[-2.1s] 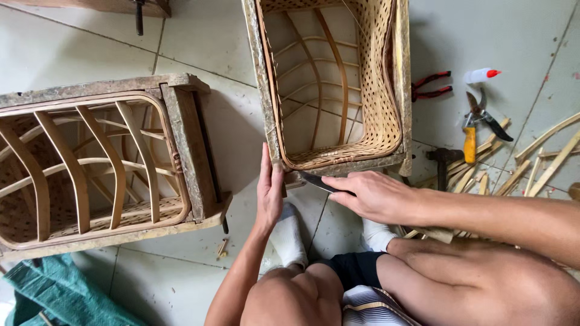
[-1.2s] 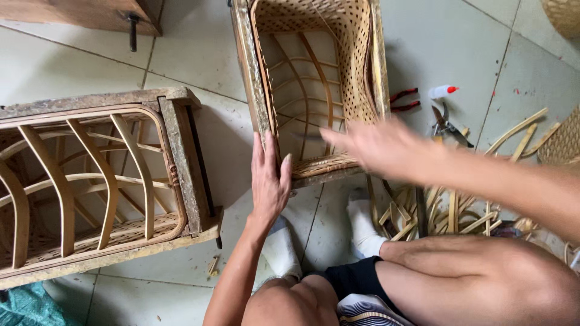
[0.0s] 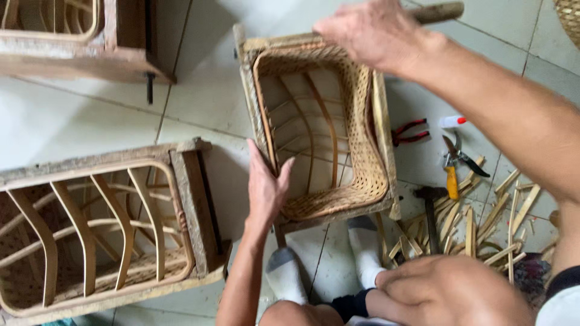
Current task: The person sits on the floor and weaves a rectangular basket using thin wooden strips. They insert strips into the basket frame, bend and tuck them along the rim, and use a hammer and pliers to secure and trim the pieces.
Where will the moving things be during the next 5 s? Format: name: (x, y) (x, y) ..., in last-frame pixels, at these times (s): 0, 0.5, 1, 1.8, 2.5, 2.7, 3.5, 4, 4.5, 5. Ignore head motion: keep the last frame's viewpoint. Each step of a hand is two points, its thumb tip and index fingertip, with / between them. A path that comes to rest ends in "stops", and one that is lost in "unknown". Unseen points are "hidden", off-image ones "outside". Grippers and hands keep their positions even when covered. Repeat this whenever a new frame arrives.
dark-bladed knife with wooden handle: (390, 23) (305, 11) (290, 19) (215, 8) (225, 18) (262, 20) (393, 27) (409, 48) (396, 138) (395, 138)
woven basket in wooden mold frame: (319, 131) (312, 137) (312, 133) (315, 132) (315, 131) (311, 135) (293, 143) (293, 142) (292, 133) (292, 133)
left hand: (289, 159)/(246, 136) (261, 128)/(240, 96) (262, 133)/(242, 98) (266, 128)/(233, 102) (263, 128)/(230, 102) (262, 131)/(229, 105) (311, 74)/(286, 57) (310, 75)/(285, 51) (374, 130)/(324, 115) (381, 131)/(330, 115)
right hand: (326, 33)/(329, 36) (282, 32)/(287, 35) (278, 43)/(281, 44) (234, 54)/(243, 48) (213, 9)/(215, 16) outside (367, 45)/(374, 46) (377, 49)/(384, 53) (374, 109)/(379, 120) (372, 114)/(380, 121)

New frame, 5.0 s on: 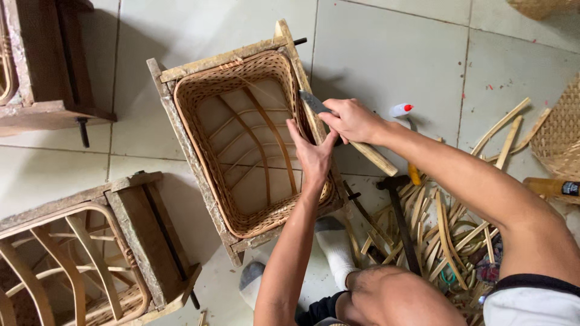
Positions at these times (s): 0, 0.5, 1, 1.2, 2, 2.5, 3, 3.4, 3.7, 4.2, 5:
dark-bladed knife with wooden handle: (348, 134) (396, 144) (398, 197) (394, 198) (394, 189) (402, 176) (407, 198) (395, 208) (404, 212) hidden hidden
woven basket in wooden mold frame: (249, 143) (247, 144) (245, 146) (243, 147) (244, 143) (249, 141) (246, 142) (243, 141) (247, 142) (255, 142) (229, 174)
left hand: (335, 129)/(286, 119) (324, 137)/(290, 117) (320, 119)/(271, 106) (312, 127)/(278, 110) (313, 124)/(283, 102) (251, 128)/(236, 119) (322, 129)/(293, 106) (324, 124)/(285, 104) (249, 182)/(243, 161) (293, 224)/(290, 199) outside
right hand: (321, 114)/(331, 120) (381, 121)/(380, 127) (390, 175)/(388, 167) (387, 175)/(384, 169) (389, 167)/(394, 155) (401, 161)/(401, 155) (404, 182)/(411, 167) (394, 194)/(395, 187) (400, 196)/(400, 188) (393, 188)/(399, 173) unknown

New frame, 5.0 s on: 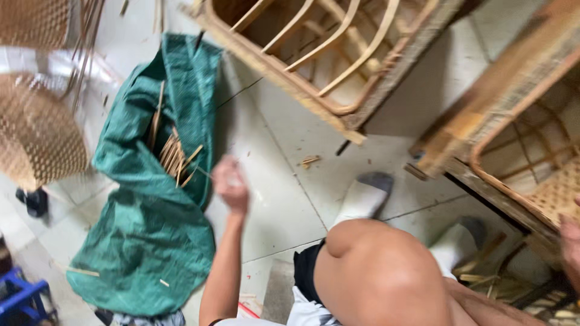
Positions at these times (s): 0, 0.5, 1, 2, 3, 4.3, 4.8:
green woven sack: (154, 186) (148, 184) (338, 212) stops
long bent rattan strip: hidden hidden hidden hidden (224, 168) (415, 170) (419, 286)
left hand: (240, 164)/(236, 157) (231, 163)/(230, 157) (196, 184)/(197, 185) (216, 192)/(215, 187) (235, 160)/(239, 153) (260, 148)/(260, 140) (299, 54)/(288, 10)

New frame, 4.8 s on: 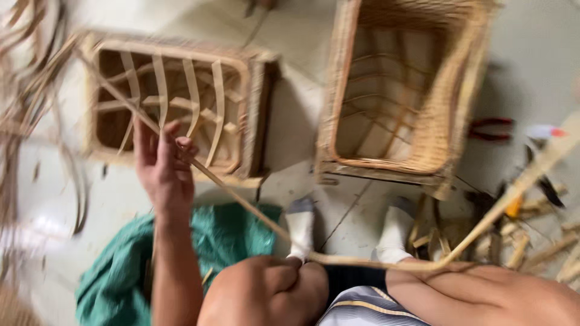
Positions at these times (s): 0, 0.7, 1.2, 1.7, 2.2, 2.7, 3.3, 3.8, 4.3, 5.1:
woven basket in wooden mold frame: (403, 86) (403, 86) (403, 86) (403, 86) (378, 103) (381, 116) (376, 118) (391, 137) stops
long bent rattan strip: (362, 263) (388, 269) (379, 179) (374, 188) (369, 196) (376, 209) (362, 212) (370, 225) (380, 224) (372, 227)
left hand: (168, 140)/(147, 116) (305, 151)/(281, 111) (343, 88)/(346, 41) (335, 103)/(326, 63) (322, 132)/(327, 92) (352, 199)/(320, 201) (395, 226)/(395, 220) (397, 67)/(419, 44) (365, 77)/(361, 75) (398, 74)/(396, 75)
right hand: (541, 95)/(516, 69) (499, 174)/(514, 138) (439, 85)/(454, 62) (422, 101)/(440, 75) (422, 112)/(437, 86) (416, 132)/(433, 108) (408, 134)/(427, 110) (413, 153)/(422, 126) (406, 153)/(463, 126) (427, 124)/(443, 113)

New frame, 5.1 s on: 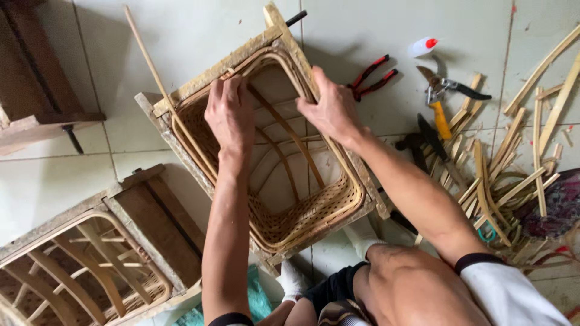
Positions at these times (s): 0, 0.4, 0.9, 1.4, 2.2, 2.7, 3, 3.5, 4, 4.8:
short curved bamboo strip: hidden hidden hidden hidden (451, 177) (577, 127) (386, 141) (325, 130) (467, 172) hidden
thin curved bamboo strip: (536, 152) (536, 152) (536, 152) (536, 152) (536, 152) (536, 152) (536, 152) (536, 152) (536, 152) (542, 169)
left hand: (239, 81)/(239, 83) (242, 80)/(242, 82) (257, 65)/(226, 23) (257, 73)/(232, 68) (241, 78)/(209, 70) (249, 72)/(217, 68) (256, 64)/(223, 50) (262, 62)/(226, 28) (248, 79)/(217, 71) (233, 76)/(208, 75)
right hand: (303, 101)/(312, 78) (289, 79)/(305, 44) (282, 70)/(292, 51) (267, 73)/(278, 22) (445, 152)/(451, 153) (570, 112)/outside (369, 41)/(353, 42) (287, 56)/(280, 35) (445, 112)/(447, 86) (537, 114)/(539, 113)

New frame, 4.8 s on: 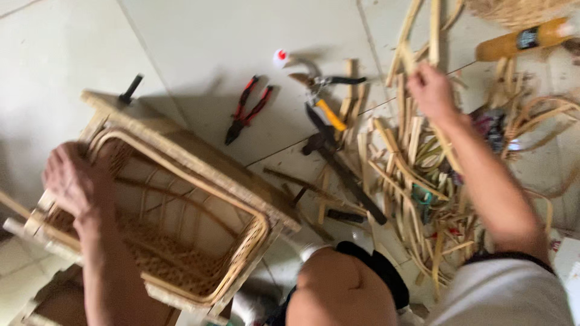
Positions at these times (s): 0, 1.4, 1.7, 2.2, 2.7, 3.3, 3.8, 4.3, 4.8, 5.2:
woven basket in wooden mold frame: (156, 210) (156, 210) (156, 210) (148, 199) (160, 193) (157, 189) (162, 191) (154, 188) (155, 187) (168, 184)
long bent rattan strip: (240, 261) (247, 250) (247, 248) (228, 256) stops
thin curved bamboo strip: (433, 118) (207, 159) (208, 159) (183, 170) stops
dark hammer: (343, 177) (343, 177) (343, 177) (343, 177) (351, 162) (306, 245) (298, 235) (325, 215) (360, 168) (363, 161)
left hand: (109, 144)/(84, 153) (113, 115)/(94, 111) (141, 118)/(100, 115) (243, 280)/(231, 254) (251, 268)/(231, 243) (247, 251)/(227, 238) (250, 249)/(228, 234) (248, 252)/(228, 235) (236, 248)/(229, 250) (235, 239)/(226, 258)
right hand: (409, 70)/(411, 68) (147, 136)/(136, 120) (146, 137)/(146, 122) (251, 249)/(241, 242) (341, 155)/(345, 139) (303, 239)/(283, 229) (295, 240)/(270, 226) (313, 220)/(297, 203) (344, 163)/(346, 152) (348, 159)/(349, 145)

